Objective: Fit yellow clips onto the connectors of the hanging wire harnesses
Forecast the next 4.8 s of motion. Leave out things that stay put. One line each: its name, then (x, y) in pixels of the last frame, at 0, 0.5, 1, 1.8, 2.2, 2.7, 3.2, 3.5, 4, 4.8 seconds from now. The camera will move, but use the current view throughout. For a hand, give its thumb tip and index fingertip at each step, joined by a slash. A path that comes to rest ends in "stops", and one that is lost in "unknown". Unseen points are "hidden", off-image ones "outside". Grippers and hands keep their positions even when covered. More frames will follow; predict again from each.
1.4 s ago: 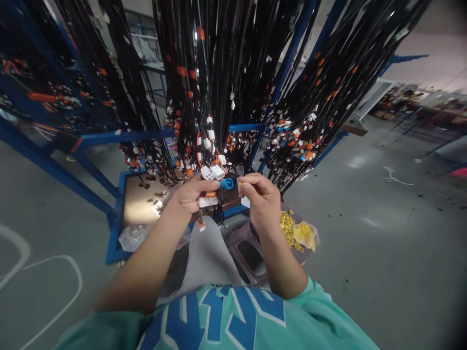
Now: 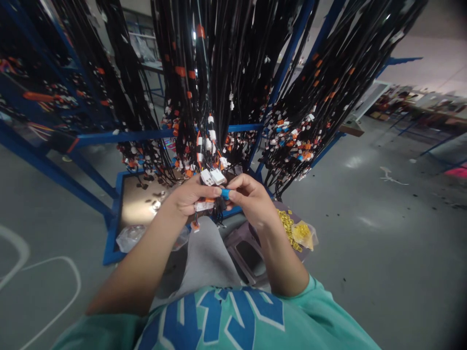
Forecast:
black wire harness with colored connectors: (212, 179) (210, 177) (209, 176) (208, 176) (210, 176) (207, 175) (204, 171) (203, 170) (173, 166) (182, 166)
left hand: (224, 194)/(225, 182) (223, 187)/(229, 166) (217, 187)/(221, 178) (218, 188)/(219, 180) (216, 182)/(222, 178) (198, 161)/(221, 163) (190, 157)/(219, 158) (181, 162)/(209, 157) (157, 163)/(181, 159) (174, 164)/(179, 159)
right hand: (227, 193)/(230, 191) (242, 185)/(244, 184) (248, 182)/(250, 181) (230, 185)/(226, 183) (219, 193)/(220, 194) (213, 200)/(207, 203) (202, 235)/(189, 226) (202, 232)/(193, 227) (204, 231)/(198, 226) (193, 241)/(190, 236)

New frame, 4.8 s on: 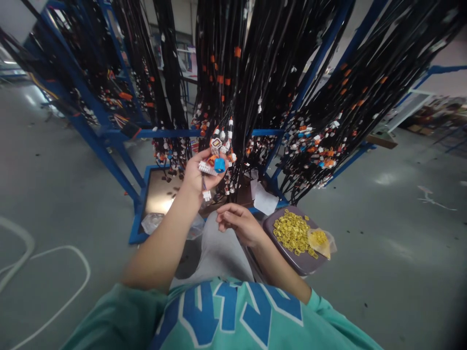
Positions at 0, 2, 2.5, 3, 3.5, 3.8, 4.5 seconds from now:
black wire harness with colored connectors: (217, 153) (213, 160) (199, 162) (189, 158) (193, 143) (194, 148) (190, 146)
left hand: (211, 151)/(216, 146) (202, 159)/(200, 159) (203, 167)/(204, 164) (183, 162)/(183, 161) (172, 164)/(185, 164) (167, 155)/(175, 151) (198, 136)/(203, 134)
right hand: (223, 214)/(218, 213) (233, 127)/(215, 143) (213, 121)/(185, 139) unknown

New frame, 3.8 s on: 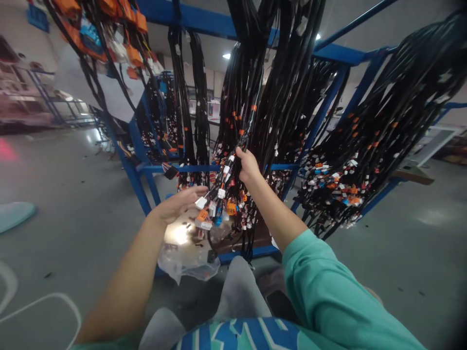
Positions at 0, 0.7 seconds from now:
left hand: (204, 196)/(207, 191) (230, 180)/(233, 178)
right hand: (235, 148)/(237, 148) (243, 137)/(234, 143)

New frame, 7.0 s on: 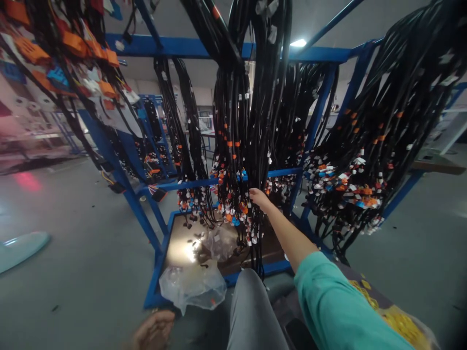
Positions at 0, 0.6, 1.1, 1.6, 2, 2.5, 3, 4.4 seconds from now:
black wire harness with colored connectors: (248, 202) (251, 209) (255, 219) (259, 231) (256, 227) (251, 228) (250, 229) (263, 243)

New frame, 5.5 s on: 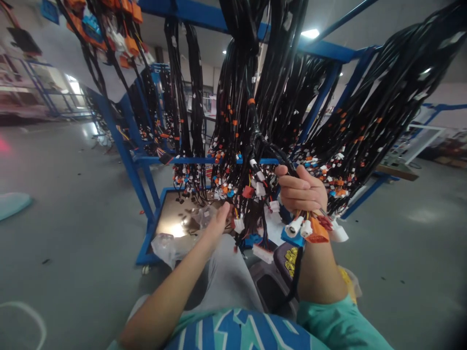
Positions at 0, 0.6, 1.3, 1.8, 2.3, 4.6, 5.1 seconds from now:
black wire harness with colored connectors: (274, 185) (266, 187) (258, 186) (255, 187) (247, 182) (246, 208) (261, 207)
left hand: (231, 201)/(237, 208) (230, 216)/(237, 223) (221, 211)/(229, 222) (212, 202)/(216, 211) unknown
right hand: (294, 163)/(280, 172) (284, 166)/(275, 174) (273, 173)/(268, 175) (266, 172)/(261, 178) (260, 172)/(254, 177) (252, 223)/(252, 207) (283, 224)/(287, 203)

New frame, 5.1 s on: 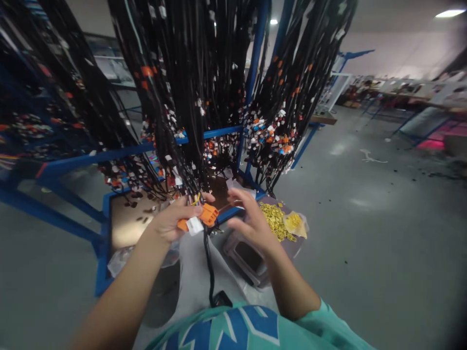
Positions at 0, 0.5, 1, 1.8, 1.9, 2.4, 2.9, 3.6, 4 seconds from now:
black wire harness with colored connectors: (197, 207) (198, 205) (203, 204) (194, 208) (194, 209) (193, 213) stops
small yellow clip: hidden hidden hidden (248, 208) (241, 211) (217, 219) (204, 223) stops
left hand: (205, 211)/(209, 201) (203, 204)/(206, 198) (207, 202)/(207, 196) (202, 208)/(207, 203) (201, 209)/(206, 203) (198, 211)/(203, 204) (197, 210)/(198, 207) (199, 213)/(198, 208) (201, 213)/(201, 210)
right hand: (229, 217)/(230, 190) (297, 237)/(299, 237) (293, 233)/(294, 235) (252, 211)/(244, 201) (244, 213)/(237, 203) (220, 220)/(211, 214) (209, 221)/(203, 222) (200, 223)/(200, 212) (198, 223)/(202, 217)

